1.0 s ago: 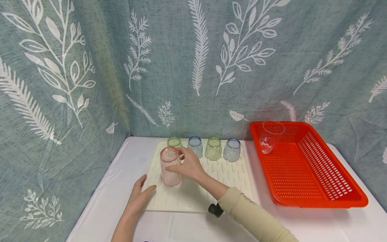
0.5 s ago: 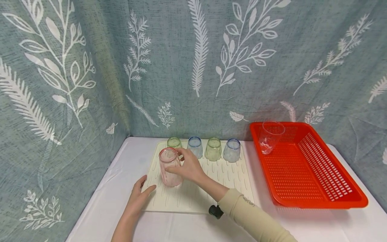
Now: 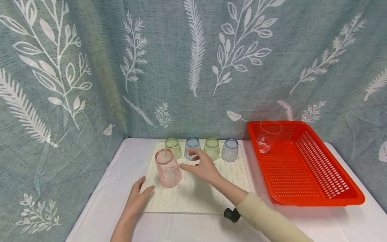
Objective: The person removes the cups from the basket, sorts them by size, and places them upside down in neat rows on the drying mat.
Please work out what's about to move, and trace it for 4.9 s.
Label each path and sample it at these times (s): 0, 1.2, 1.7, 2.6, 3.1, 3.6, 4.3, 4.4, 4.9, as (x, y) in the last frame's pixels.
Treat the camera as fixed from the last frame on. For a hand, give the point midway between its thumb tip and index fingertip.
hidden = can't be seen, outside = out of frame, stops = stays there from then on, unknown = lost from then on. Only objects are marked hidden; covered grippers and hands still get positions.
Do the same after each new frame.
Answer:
tall clear glass: (268, 136) (268, 136) (268, 136) (267, 137) (268, 136) (273, 132) (278, 125) (276, 127) (261, 136)
right hand: (177, 156) (264, 121) (267, 132) (259, 137) (258, 137) (264, 131) (268, 124) (266, 124) (249, 133)

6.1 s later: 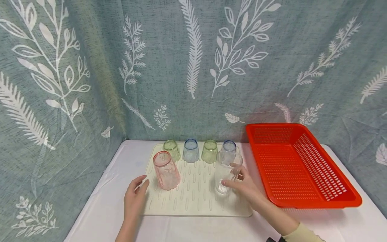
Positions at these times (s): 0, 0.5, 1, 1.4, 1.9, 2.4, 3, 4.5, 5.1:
tall clear glass: (226, 173) (222, 177) (212, 182) (209, 185) (214, 183) (211, 178) (209, 179) (203, 171) (201, 172)
left hand: (142, 176) (181, 179) (197, 176) (200, 179) (192, 175) (183, 172) (181, 173) (138, 178) (138, 179)
right hand: (218, 174) (215, 175) (209, 182) (207, 185) (212, 176) (217, 172) (214, 175) (197, 161) (193, 162)

